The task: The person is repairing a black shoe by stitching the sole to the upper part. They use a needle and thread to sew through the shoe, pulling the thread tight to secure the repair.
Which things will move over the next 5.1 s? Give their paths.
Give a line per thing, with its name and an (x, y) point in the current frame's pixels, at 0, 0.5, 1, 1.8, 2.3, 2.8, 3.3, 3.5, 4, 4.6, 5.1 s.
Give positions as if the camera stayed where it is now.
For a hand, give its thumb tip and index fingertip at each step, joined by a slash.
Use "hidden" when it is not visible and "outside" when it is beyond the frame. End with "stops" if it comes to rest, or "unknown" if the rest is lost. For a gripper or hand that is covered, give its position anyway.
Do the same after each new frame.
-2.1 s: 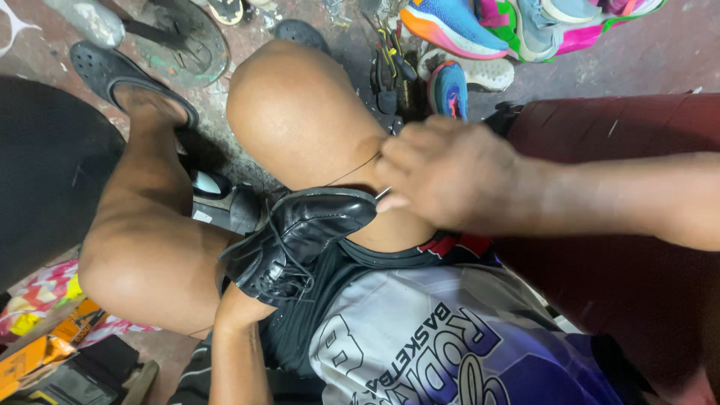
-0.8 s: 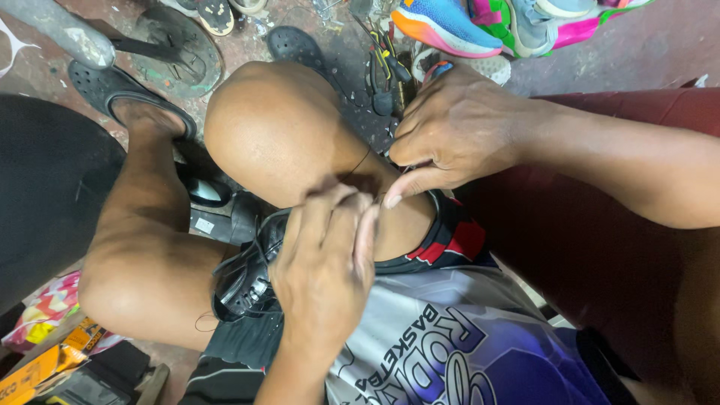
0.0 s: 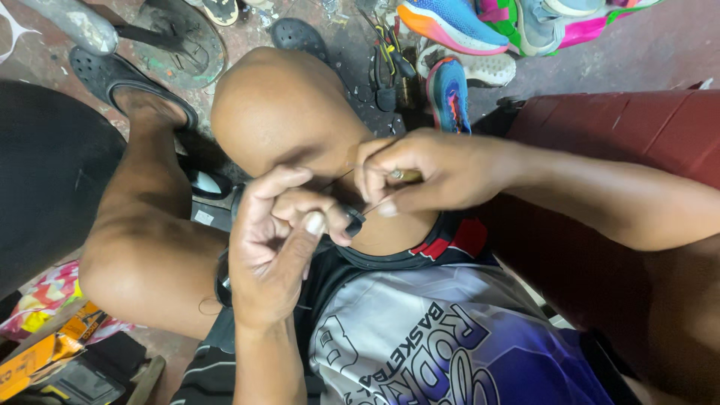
black leather dress shoe: (225, 279) (256, 257) (249, 264) (233, 283) (297, 243) (294, 233) (300, 229) (303, 227) (291, 239) (288, 241) (296, 237)
wooden-handled stitching awl: (405, 175) (443, 148) hidden hidden (400, 204) (383, 182) (389, 172) (391, 171) (384, 188) stops
black stitching thread: (366, 209) (384, 219) (380, 218) (387, 213) (187, 277) (216, 309) (224, 313) (217, 324) (212, 297) (196, 305) (190, 292)
left hand: (318, 214)/(305, 171) (392, 229)/(366, 136) (392, 236)/(325, 130) (368, 220)/(276, 111) (144, 328)/(152, 340) (268, 292)/(255, 282) (242, 325)/(216, 315) (230, 327)/(221, 332) (255, 303)/(238, 305) (164, 361)/(145, 373) (263, 291)/(261, 272)
right hand: (387, 215)/(393, 207) (400, 183)/(416, 181) (454, 108)/(450, 94) (402, 202)/(379, 174) (372, 250)/(344, 185) (360, 226)/(340, 172) (366, 215)/(343, 163) (368, 212)/(344, 160) (354, 230)/(332, 179) (354, 224)/(336, 178) (357, 237)/(338, 186)

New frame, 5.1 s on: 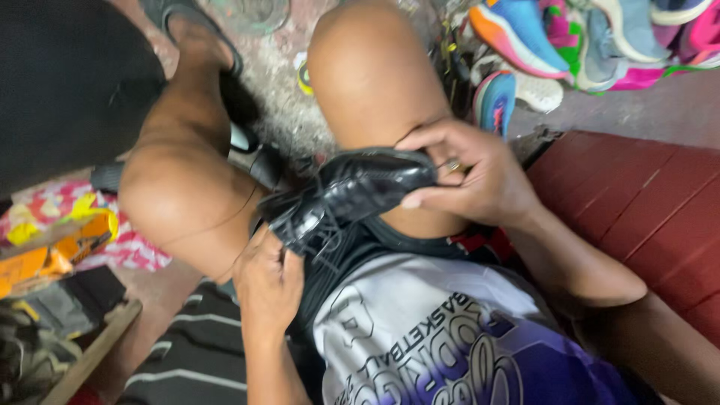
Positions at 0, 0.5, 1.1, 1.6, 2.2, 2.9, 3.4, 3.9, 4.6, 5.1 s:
black leather dress shoe: (343, 194) (328, 208) (333, 203) (333, 212) (368, 199) (329, 294) (286, 287) (301, 319) (337, 249) (390, 188)
wooden-handled stitching awl: (454, 166) (490, 187) (427, 179) (432, 177) (438, 174) hidden hidden hidden hidden (423, 191)
left hand: (292, 241)/(294, 222) (293, 227)/(298, 223) (298, 242)/(306, 222) (307, 247)/(312, 232) (331, 225)/(324, 196) (232, 350)/(277, 315) (176, 354)/(243, 329) (238, 333)/(286, 304) (389, 217)/(375, 218) (428, 193)/(408, 166)
right hand: (408, 207)/(404, 150) (457, 242)/(429, 142) (388, 224)/(386, 162) (384, 207)/(394, 172) (407, 201)/(407, 168) (423, 260)/(395, 248) (334, 336)/(277, 348) (369, 332)/(315, 311) (420, 249)/(389, 231) (454, 199)/(425, 185)

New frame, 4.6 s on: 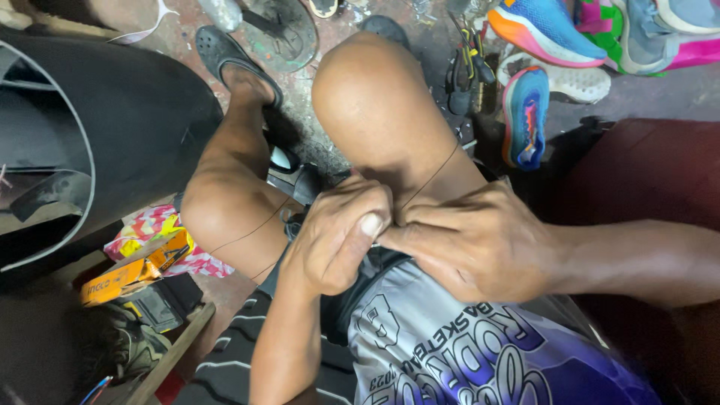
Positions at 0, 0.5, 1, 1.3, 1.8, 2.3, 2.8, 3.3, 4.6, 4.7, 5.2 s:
black leather dress shoe: (338, 253) (382, 196) (397, 197) (397, 196) (397, 200) (399, 193) (349, 207) (320, 209) (321, 195) stops
wooden-handled stitching awl: hidden (421, 197) (419, 192) (423, 193) (430, 193) (431, 192) (432, 190) (430, 172) hidden hidden (425, 184)
black stitching thread: (433, 174) (433, 174) (433, 174) (433, 174) (433, 174) (433, 174) (265, 225) (212, 251) (236, 250) stops
left hand: (379, 222)/(374, 224) (415, 198)/(401, 175) (415, 222)/(403, 169) (419, 224)/(406, 168) (421, 229)/(400, 166) (418, 221)/(400, 164) (276, 229)/(281, 236) (293, 243)/(303, 240) (390, 202)/(393, 188) (391, 198)/(393, 188) (371, 213)/(374, 173)
right hand: (420, 251)/(385, 235) (452, 202)/(423, 190) (464, 190)/(423, 179) (465, 218)/(416, 187) (475, 199)/(433, 192) (458, 220)/(445, 189) (452, 200)/(432, 193) (449, 177)/(432, 170) (442, 227)/(430, 186) (450, 224)/(433, 189) (447, 192)/(426, 179)

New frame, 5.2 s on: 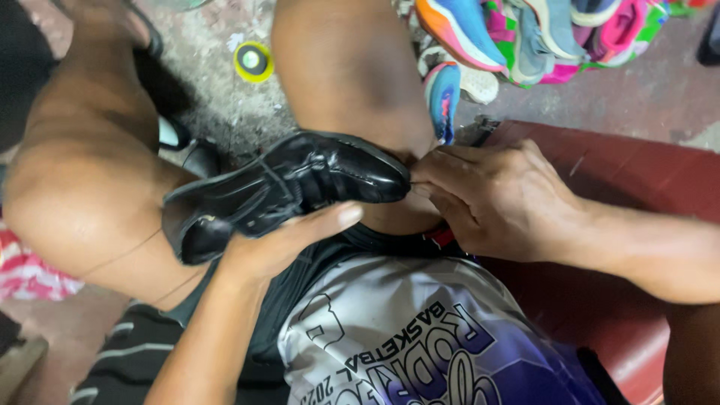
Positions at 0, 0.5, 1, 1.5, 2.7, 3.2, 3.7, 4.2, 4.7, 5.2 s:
black leather dress shoe: (287, 189) (300, 183) (262, 215) (272, 207) (279, 182) (314, 166) (298, 195) (296, 193) (301, 189) (302, 189)
wooden-handled stitching awl: (416, 183) (434, 148) (467, 167) (468, 157) (495, 163) (487, 172) (438, 188) (423, 189) (423, 183) hidden
black stitching thread: (126, 253) (126, 253) (151, 245) (164, 243) (141, 244) (135, 234) (122, 241) (123, 251) (132, 248) (138, 242)
left hand: (359, 214)/(363, 166) (202, 261)/(210, 237) (218, 262)/(191, 273) (53, 321)/(57, 310) (262, 243)/(268, 249) (284, 221)/(279, 197) (280, 220)/(297, 190) (326, 217)/(372, 190) (311, 213)/(329, 179) (309, 217)/(324, 184)
right hand: (439, 194)/(421, 178) (443, 155)/(424, 134) (271, 233)/(230, 180) (293, 210)/(263, 178) (294, 236)/(262, 197) (295, 259)/(255, 199) (451, 192)/(437, 174) (438, 203)/(440, 174) (442, 204)/(429, 153) (461, 209)/(394, 140)

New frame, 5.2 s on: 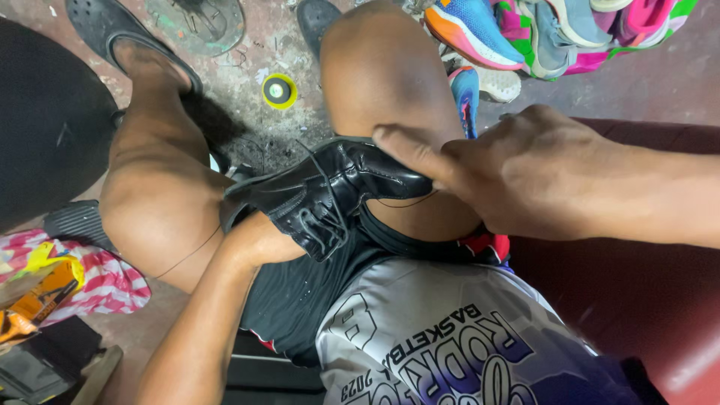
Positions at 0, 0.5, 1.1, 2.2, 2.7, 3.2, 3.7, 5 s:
black leather dress shoe: (326, 191) (323, 184) (324, 185) (316, 186) (320, 189) (358, 155) (339, 167) (419, 169)
wooden-handled stitching awl: hidden hidden hidden (454, 147) (507, 93) (511, 109) (489, 144) (518, 133)
black stitching thread: (189, 254) (184, 247) (181, 247) (404, 198) (449, 171) (476, 148) (469, 150) (476, 156)
left hand: (336, 217)/(346, 185) (330, 211)/(334, 182) (326, 214)/(331, 182) (307, 219)/(316, 185) (288, 226)/(298, 203) (468, 184)/(460, 151) (441, 151)/(433, 117) (406, 138)/(411, 87)
right hand: (481, 192)/(407, 134) (481, 209)/(402, 134) (481, 218)/(399, 137) (452, 169)/(483, 131) (481, 138)/(538, 79) (483, 169)/(536, 108) (457, 181)/(451, 145) (501, 157)/(489, 163)

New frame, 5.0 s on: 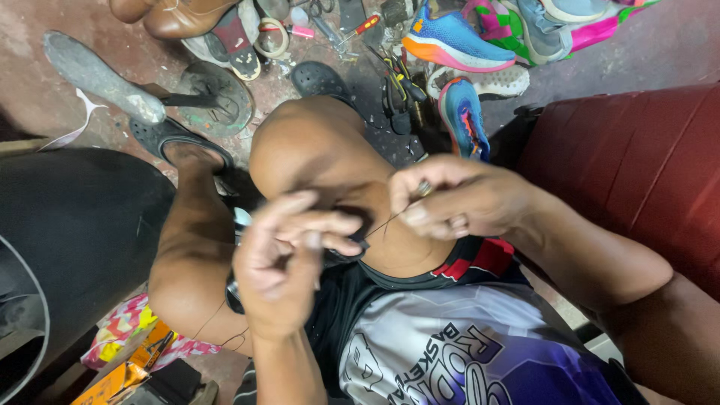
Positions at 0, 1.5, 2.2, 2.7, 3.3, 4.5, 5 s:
black leather dress shoe: (332, 250) (260, 300) (218, 323) (315, 256) (307, 244) (299, 250) (295, 255)
wooden-handled stitching awl: (425, 189) hidden (443, 241) (402, 212) (386, 194) (381, 198) (379, 217)
black stitching thread: (385, 223) (400, 261) (368, 257) (209, 333) (189, 354) (204, 342) (400, 251)
left hand: (317, 227)/(309, 189) (402, 271)/(330, 178) (325, 286)/(295, 264) (268, 345)/(230, 337) (231, 335)/(236, 331) (198, 386)/(191, 376) (266, 301)/(265, 287)
right hand: (411, 216)/(409, 218) (483, 231)/(438, 207) (431, 274)/(382, 220) (390, 258)/(362, 206) (375, 233)/(344, 186) (360, 236)/(340, 187) (354, 260)/(328, 212)

